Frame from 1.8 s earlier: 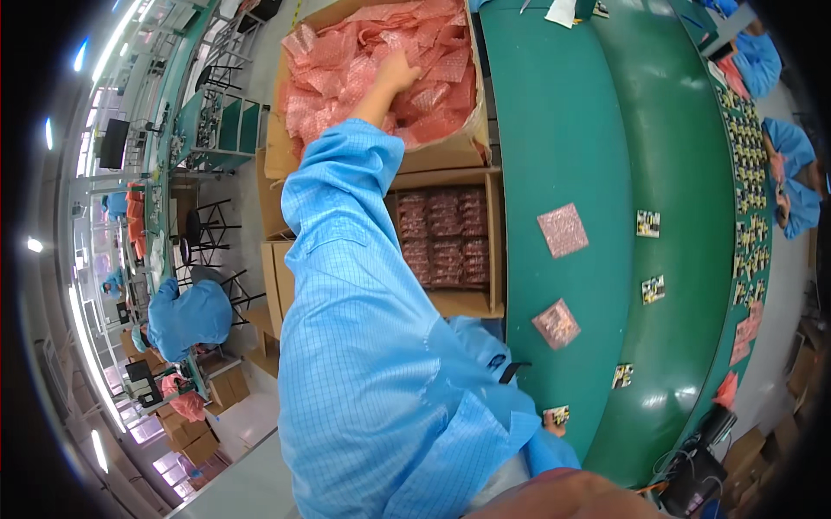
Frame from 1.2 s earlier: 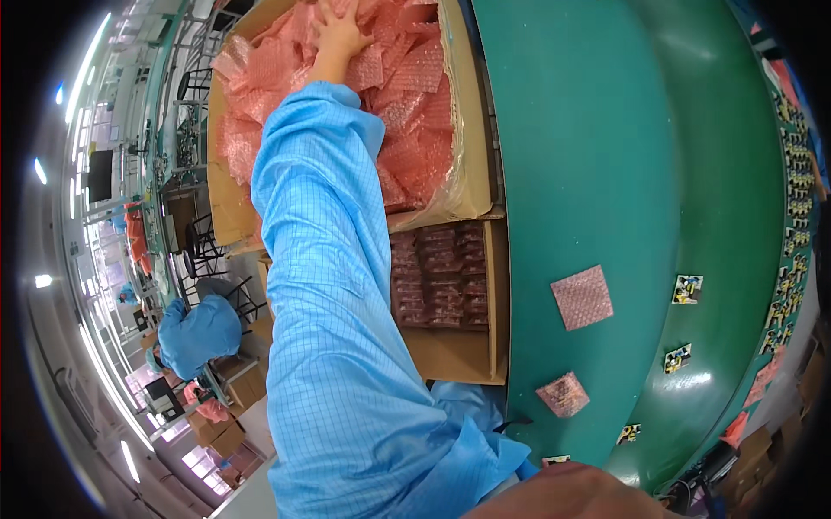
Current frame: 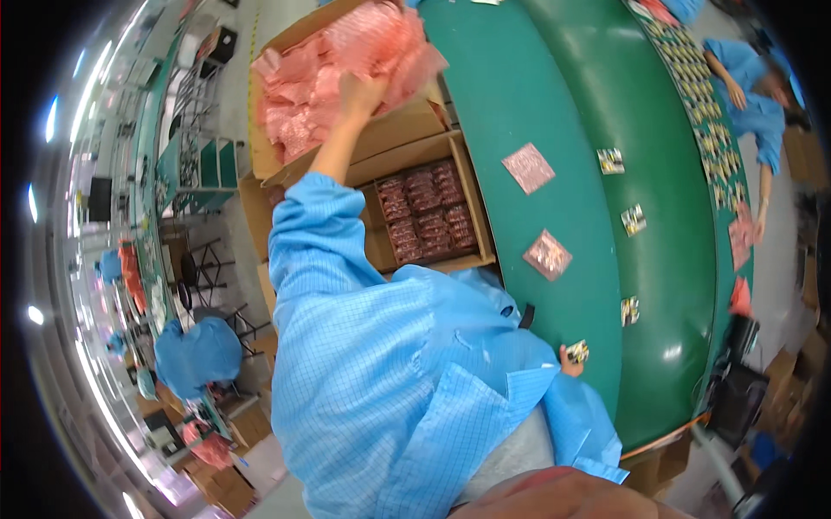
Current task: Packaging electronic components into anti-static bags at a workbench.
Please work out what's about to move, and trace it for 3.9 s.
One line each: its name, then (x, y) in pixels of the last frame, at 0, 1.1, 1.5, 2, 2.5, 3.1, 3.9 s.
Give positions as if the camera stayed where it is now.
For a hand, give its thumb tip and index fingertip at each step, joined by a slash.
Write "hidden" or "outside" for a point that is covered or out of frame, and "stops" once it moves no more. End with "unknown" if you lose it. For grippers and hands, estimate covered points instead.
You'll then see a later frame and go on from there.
bunch of pink bubble bags: (383, 52) (538, 176) (540, 183) stops
small circuit board: (578, 352) (574, 343) (565, 346) (564, 381) (554, 373) (551, 370) (559, 350)
pink bubble bag: hidden hidden (530, 172) (567, 328) (552, 315) stops
left hand: (389, 65)/(380, 48) (538, 177)/(542, 156) (569, 196)/(565, 185) (541, 353)/(558, 350) (537, 333)/(556, 328) (554, 332)/(556, 330) (552, 330)/(555, 328)
right hand: (559, 348)/(577, 349) (562, 341)/(577, 357) (552, 351)/(571, 362) (556, 380)/(568, 383) (566, 380)/(562, 377) (552, 378)/(554, 376) (555, 357)/(558, 355)

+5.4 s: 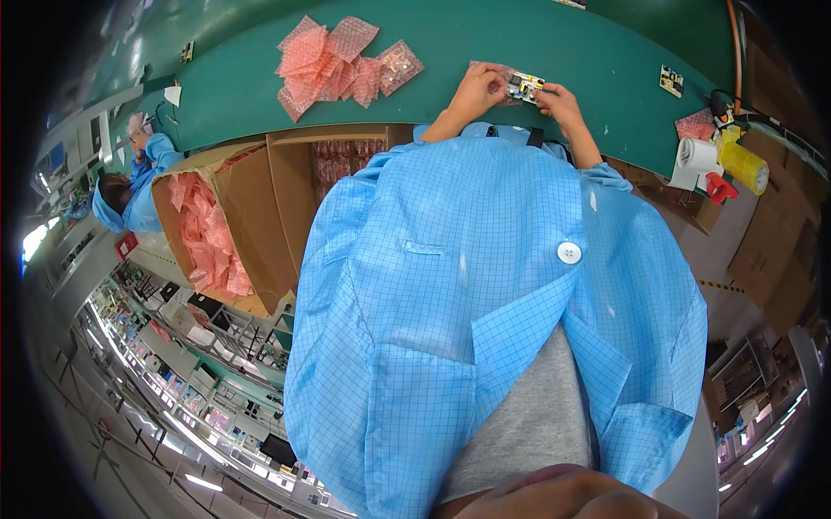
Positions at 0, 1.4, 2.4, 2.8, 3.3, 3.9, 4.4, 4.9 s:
small circuit board: (525, 87) (507, 79) (458, 30) stops
pink bubble bag: (493, 82) (504, 80) (458, 30) stops
small circuit board: (571, 3) (571, 3) (571, 3) outside (534, 12) (566, 66) (564, 90) (561, 99)
pink bubble bag: (352, 38) (352, 38) (352, 38) (352, 38) (355, 34) (513, 74) (508, 89) (498, 89)
left hand: (504, 89)/(501, 84) (516, 83)/(504, 60) (415, 48)/(402, 46) (347, 43)/(329, 38) (358, 45)/(351, 41) (510, 99)/(515, 80) (507, 93)/(507, 80) (517, 99)/(518, 94)
right hand: (532, 93)/(540, 87) (522, 90)/(533, 67) (586, 20)/(611, 18) (582, 11)/(627, 17) (565, 70)/(582, 35) (557, 94)/(586, 87) (552, 110)/(571, 96) (558, 117)/(566, 105)

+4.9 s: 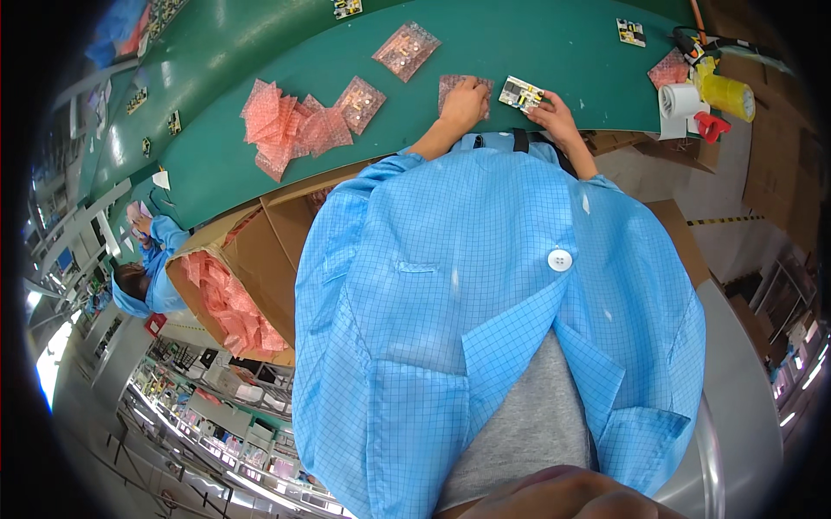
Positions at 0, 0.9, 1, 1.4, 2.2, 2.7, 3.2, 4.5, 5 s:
small circuit board: (521, 95) (507, 98) (506, 98) (502, 90) (503, 78) (498, 80) (487, 78) (345, 51) (343, 56)
pink bubble bag: (464, 96) (464, 94) (468, 95) (476, 86) (476, 79) (481, 75) (483, 76) (345, 51) (343, 57)
small circuit board: (631, 32) (631, 32) (631, 32) (631, 32) (631, 32) (631, 32) (631, 32) (630, 34) (590, 28)
left hand: (485, 100)/(485, 95) (483, 97)/(480, 94) (486, 99)/(483, 96) (489, 97)/(488, 90) (487, 80)/(484, 74) (487, 82)/(486, 75) (495, 83)/(495, 76) (341, 60)/(339, 69) (301, 122)/(282, 124)
right hand: (531, 106)/(536, 91) (516, 111)/(518, 90) (514, 110)/(516, 88) (510, 100)/(518, 85) (510, 89)/(522, 79) (506, 84)/(520, 78) (502, 86)/(515, 77) (629, 34)/(648, 31) (581, 34)/(609, 23)

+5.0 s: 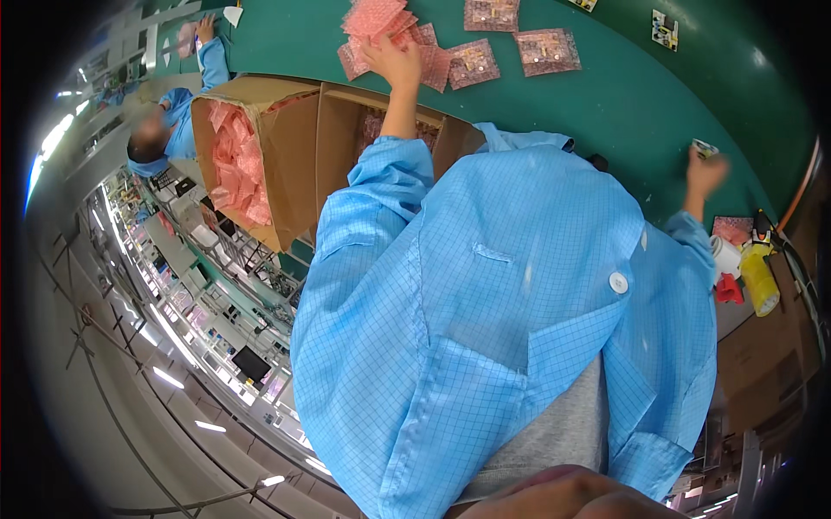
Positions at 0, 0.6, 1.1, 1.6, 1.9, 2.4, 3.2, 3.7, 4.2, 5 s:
small circuit board: (704, 151) (659, 149) (638, 136) (638, 136) (644, 142) (632, 149) (606, 137) (605, 132) (620, 132) (620, 121)
pink bubble bag: hidden (402, 41) (565, 129) (574, 127) (586, 113) (570, 110) (573, 109) (586, 112) (607, 118) (619, 120)
left hand: (409, 43)/(391, 33) (421, 45)/(416, 36) (568, 129)/(565, 116) (566, 113)/(566, 105) (583, 109)/(579, 99) (577, 113)/(578, 100) (584, 119)/(586, 114) (591, 122)/(592, 115) (605, 127)/(606, 120) (615, 97)/(606, 59)
right hand: (693, 146)/(721, 157) (646, 153)/(682, 151) (625, 140)/(657, 133) (621, 143)/(651, 148) (627, 146)/(656, 156) (624, 155)/(645, 158) (609, 147)/(619, 137) (609, 142)/(618, 134) (621, 139)/(627, 135) (625, 135)/(629, 125)

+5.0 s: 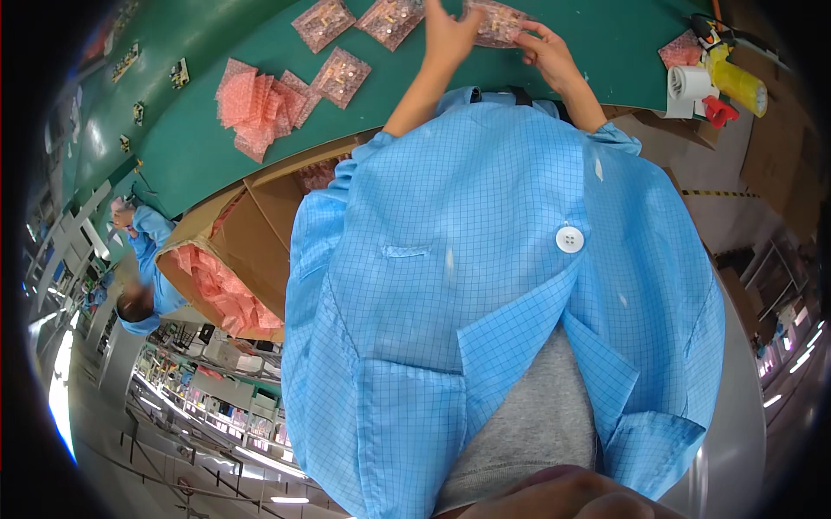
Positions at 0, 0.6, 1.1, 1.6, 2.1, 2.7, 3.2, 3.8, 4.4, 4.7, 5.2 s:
small circuit board: (496, 23) (474, 28) stops
pink bubble bag: (495, 23) (474, 28) stops
small circuit board: hidden hidden outside (585, 13) (573, 17) (607, 48) (604, 62) (580, 50) (584, 52) stops
pink bubble bag: hidden hidden hidden hidden (480, 17) (533, 52) (533, 59) (529, 60) (543, 43) (549, 62) (543, 63)
left hand: (477, 8)/outside (466, 31)/(463, 34) (261, 81)/(247, 86) (239, 89)/(239, 93) (476, 44)/(469, 38) (526, 72)/(523, 63) (547, 65)/(548, 59) (549, 63)/(545, 62) (541, 49)/(535, 40) (571, 84)/(564, 69) (555, 64)/(547, 57)
right hand: (517, 34)/(515, 24) outside outside (585, 24)/(585, 20) (578, 30)/(579, 9) (609, 61)/(610, 48) (610, 76)/(613, 59) (594, 63)/(593, 45) (594, 66)/(595, 51) (595, 64)/(595, 50) (601, 63)/(600, 46)

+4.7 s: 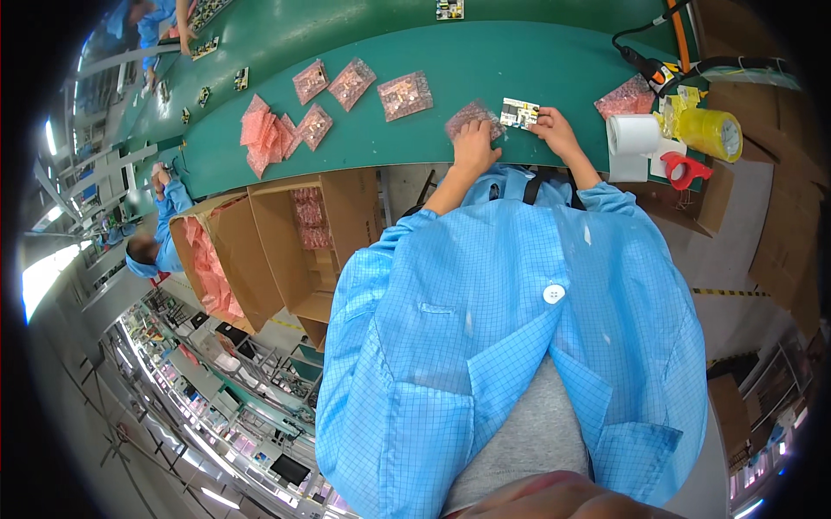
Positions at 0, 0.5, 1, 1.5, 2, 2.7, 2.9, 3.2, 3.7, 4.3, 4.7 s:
small circuit board: (519, 114) (518, 110) (506, 118) (504, 124) (500, 120) (497, 114) (498, 114) (496, 110) (472, 62) (441, 59) (459, 59)
pink bubble bag: (474, 125) (470, 125) (466, 129) (469, 122) (475, 120) (487, 113) (492, 113) (495, 110) (472, 62) (441, 59) (459, 59)
small circuit board: (449, 8) (449, 8) (449, 8) (449, 8) (449, 8) (449, 8) (449, 8) (449, 8) (449, 8) (449, 8) (530, 5)
left hand: (496, 146)/(489, 131) (483, 127)/(474, 121) (476, 131)/(473, 129) (479, 132)/(477, 129) (485, 134)/(482, 129) (500, 123)/(497, 119) (505, 123)/(502, 119) (482, 105)/(449, 87) (408, 136)/(400, 133) (305, 128)/(304, 126) (268, 124)/(258, 125)
right hand: (529, 126)/(534, 112) (529, 123)/(533, 107) (518, 129)/(520, 111) (516, 134)/(517, 115) (512, 133)/(514, 111) (510, 124)/(518, 103) (511, 124)/(517, 102) (515, 121)/(513, 104) (473, 68)/(474, 60) (433, 54)/(444, 53) (519, 13)/(554, 16)

